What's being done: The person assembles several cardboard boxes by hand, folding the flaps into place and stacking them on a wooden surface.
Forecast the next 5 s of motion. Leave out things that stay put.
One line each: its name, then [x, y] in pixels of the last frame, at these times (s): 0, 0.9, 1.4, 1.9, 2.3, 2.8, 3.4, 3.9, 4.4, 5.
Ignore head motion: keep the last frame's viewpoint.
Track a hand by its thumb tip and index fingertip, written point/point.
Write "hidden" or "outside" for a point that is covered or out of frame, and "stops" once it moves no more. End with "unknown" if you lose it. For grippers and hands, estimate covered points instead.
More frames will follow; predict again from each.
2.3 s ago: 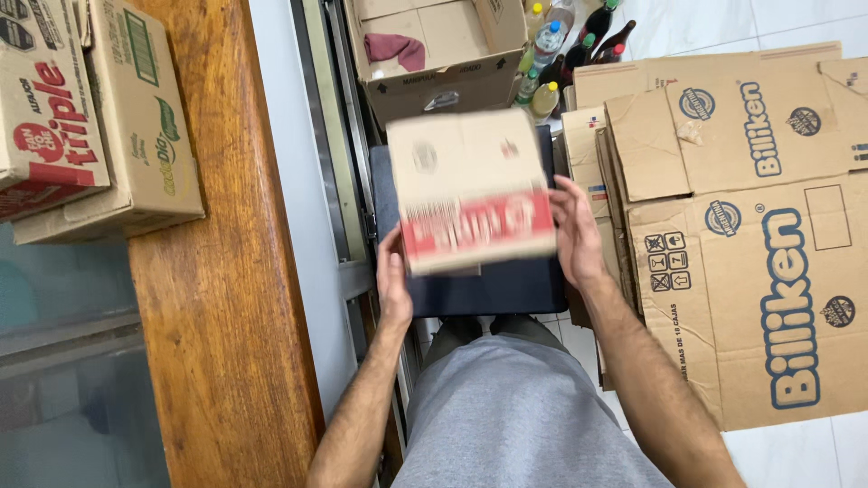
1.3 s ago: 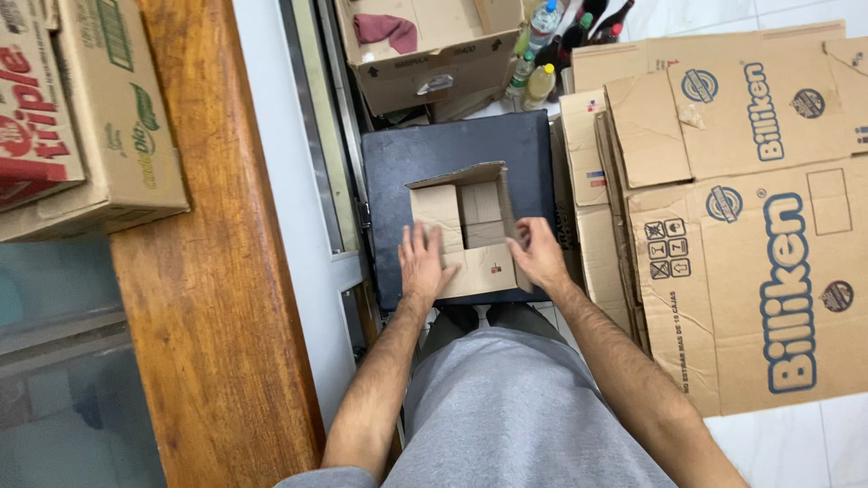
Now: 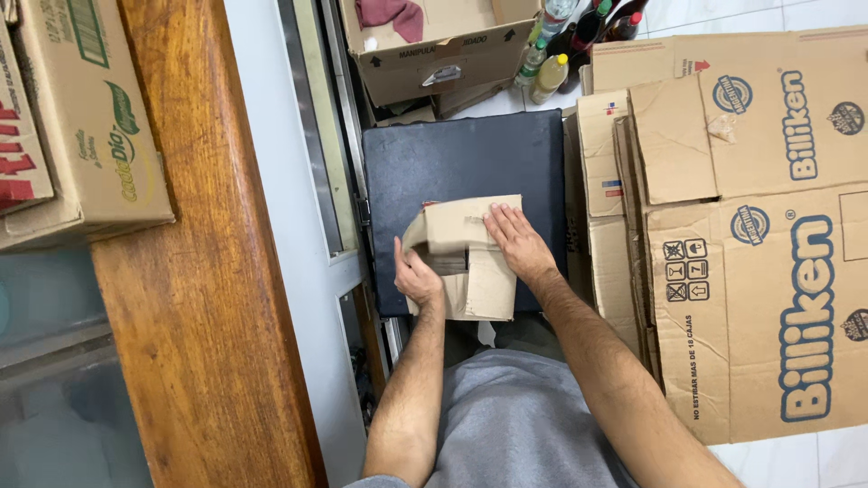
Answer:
small cardboard box with red 'triple' band: [464, 258] [467, 243] [373, 253] [199, 309] [163, 292] [147, 296] [129, 298] stops
large brown Billiken cardboard box: [764, 251] [764, 251] [764, 251] [764, 251] [764, 251] [764, 251] [764, 251] [764, 251] [820, 276] [851, 299]
left hand: [406, 251]/[395, 237] [441, 285]/[411, 258] [364, 398]/[323, 349] [195, 475]/[192, 433] [229, 413]/[173, 416] [249, 399]/[179, 416] [442, 353]/[401, 332] [647, 320]/[628, 282] [682, 297]/[634, 261] [682, 288]/[638, 265]
right hand: [497, 236]/[483, 217] [512, 259]/[522, 223] [513, 301]/[446, 219] [267, 334]/[245, 257] [212, 295]/[188, 225] [214, 320]/[164, 269] [414, 321]/[394, 279] [736, 270]/[777, 235] outside outside

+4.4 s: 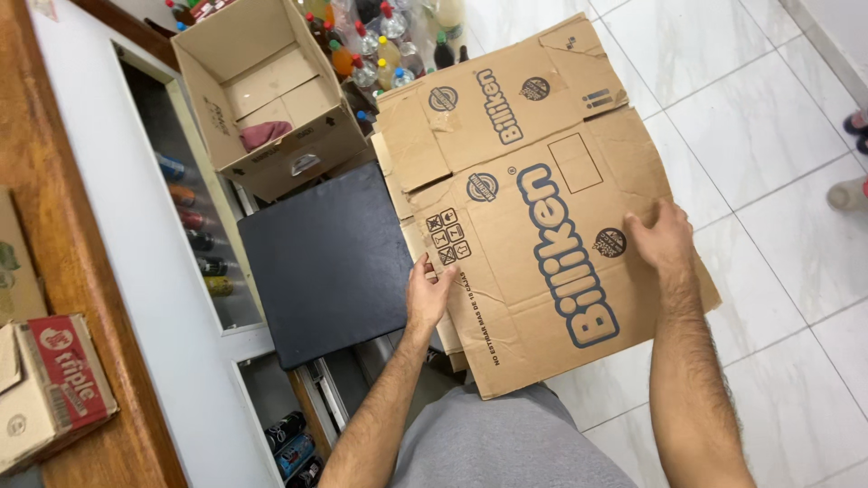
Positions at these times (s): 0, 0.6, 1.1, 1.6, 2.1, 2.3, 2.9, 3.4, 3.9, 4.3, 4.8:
large brown Billiken cardboard box: [542, 217] [541, 232] [416, 260] [140, 298] outside outside outside [5, 310] [73, 288] [89, 289] [96, 294]
left hand: [455, 269]/[425, 254] [432, 261]/[413, 255] [312, 290]/[321, 291] [179, 347]/[201, 315] [245, 333]/[281, 325] [280, 357]/[295, 349] [110, 343]/[68, 317] [167, 371]/[169, 332] [181, 276]/[112, 261] [187, 265]/[134, 264] [175, 285]/[163, 278]
right hand: [625, 216]/[658, 200] [675, 209]/[691, 203] [602, 176]/[623, 130] [125, 317]/[72, 277] [126, 305]/[100, 295] [220, 319]/[204, 315] [224, 245]/[220, 220] [252, 178]/[256, 166] [267, 136]/[265, 130] [255, 193]/[262, 183] [309, 200]/[311, 204]

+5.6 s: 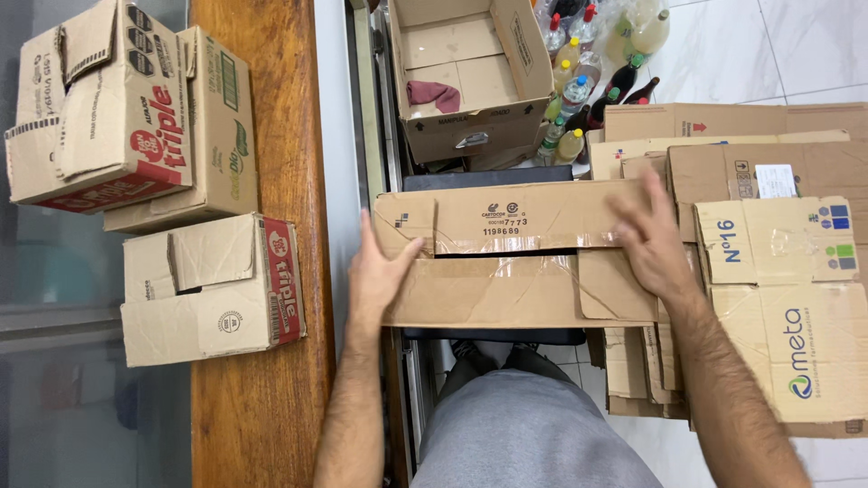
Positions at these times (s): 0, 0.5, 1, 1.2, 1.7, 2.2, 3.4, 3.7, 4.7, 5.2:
large brown Billiken cardboard box: [515, 253] [514, 224] [508, 220] [496, 264] [504, 243] [512, 241] [502, 247] [509, 250] [508, 257] [516, 267]
left hand: [426, 244]/[369, 213] [362, 259]/[335, 224] [351, 266]/[374, 254] [366, 278]/[385, 271] [398, 291]/[367, 247] [414, 305]/[420, 279] [437, 238]/[398, 220] [419, 245]/[395, 225] [414, 274]/[379, 253] [410, 329]/[387, 297]
right hand: [613, 218]/[604, 193] [691, 233]/[701, 188] [688, 241]/[656, 216] [633, 254]/[613, 236] [586, 210]/[584, 193] [584, 178]/[584, 155] [573, 218]/[576, 204] [585, 228]/[582, 212] [615, 263]/[624, 236] [649, 258]/[643, 240]

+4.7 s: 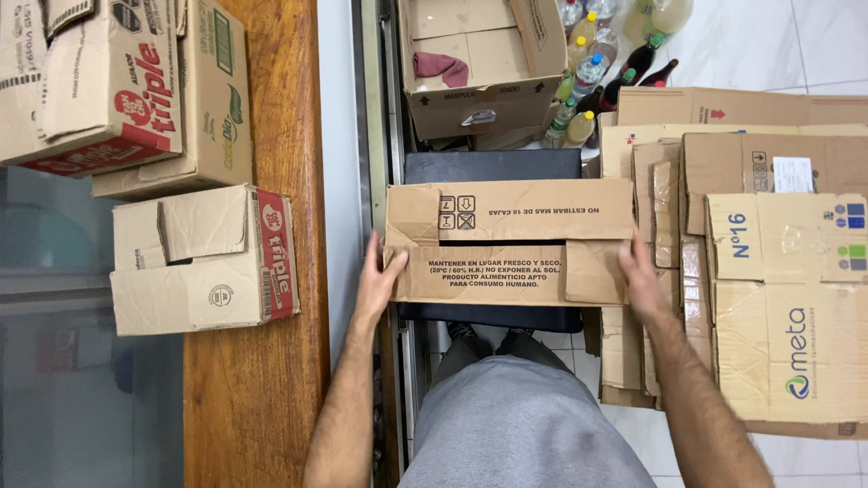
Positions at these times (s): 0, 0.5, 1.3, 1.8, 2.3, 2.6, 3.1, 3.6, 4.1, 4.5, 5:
large brown Billiken cardboard box: [509, 243] [517, 249] [491, 328] outside [217, 425] [210, 400] [203, 385] [264, 390] stops
left hand: [412, 255]/[376, 232] [404, 312]/[382, 278] outside outside outside outside outside outside outside outside/[633, 487] [786, 354]/[748, 303]
right hand: [619, 254]/[630, 226] [654, 250]/[649, 231] [710, 350]/[666, 282] outside/[382, 469] outside/[339, 454] [349, 487]/[332, 422] [351, 471]/[340, 433] outside/[350, 456] outside outside/[619, 439] [817, 324]/[857, 279]

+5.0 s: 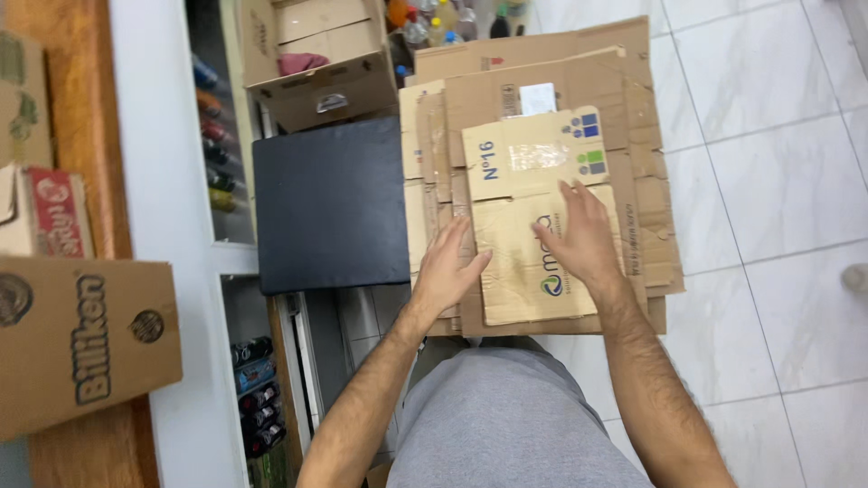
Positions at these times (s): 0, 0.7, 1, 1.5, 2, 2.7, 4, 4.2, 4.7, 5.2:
small pale 'meta N°16' cardboard box: [542, 217] [520, 239] [480, 241] [396, 273] [317, 273] [337, 230] [344, 222] [342, 225] [350, 234] [346, 234]
left hand: [491, 255]/[470, 218] [470, 239]/[448, 225] [457, 255]/[427, 227] [350, 312]/[304, 254] [255, 278]/[244, 251] [278, 242]/[270, 216] [342, 255]/[333, 230] [334, 237]/[297, 208] [328, 235]/[296, 212] [298, 223]/[283, 217]
right hand: [534, 228]/[561, 183] [574, 241]/[589, 218] [505, 240]/[509, 224] [312, 273]/[316, 245] [264, 250]/[251, 227] [352, 185]/[336, 173] [340, 166]/[324, 160] [343, 189]/[327, 164] [349, 194]/[341, 183] [353, 203]/[345, 186]

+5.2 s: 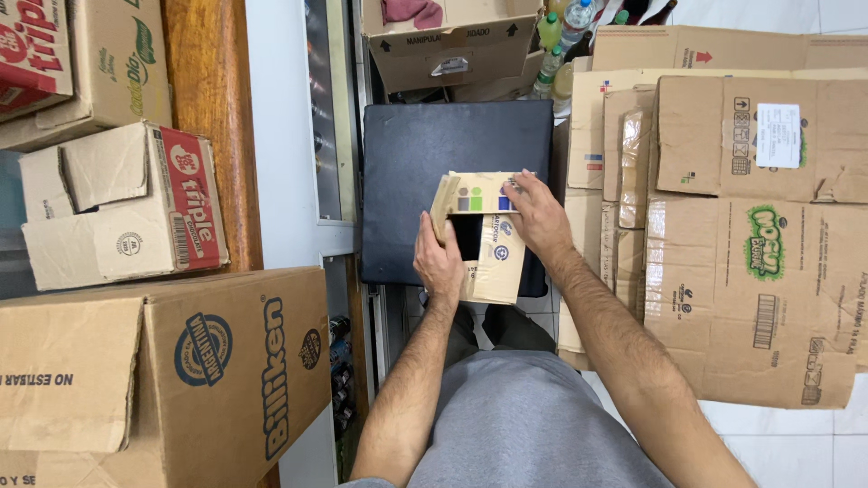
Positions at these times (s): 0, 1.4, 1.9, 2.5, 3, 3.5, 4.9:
left hand: [449, 224]/[425, 212] [460, 269]/[434, 231] [492, 283]/[475, 256] [482, 259]/[442, 221] [474, 252]/[430, 225] [460, 242]/[430, 229] [458, 267]/[424, 237]
right hand: [506, 205]/[502, 185] [511, 225]/[519, 203] [520, 187]/[504, 165] [512, 184]/[522, 157] [486, 212]/[490, 206] [486, 224]/[491, 197] [504, 239]/[516, 202]

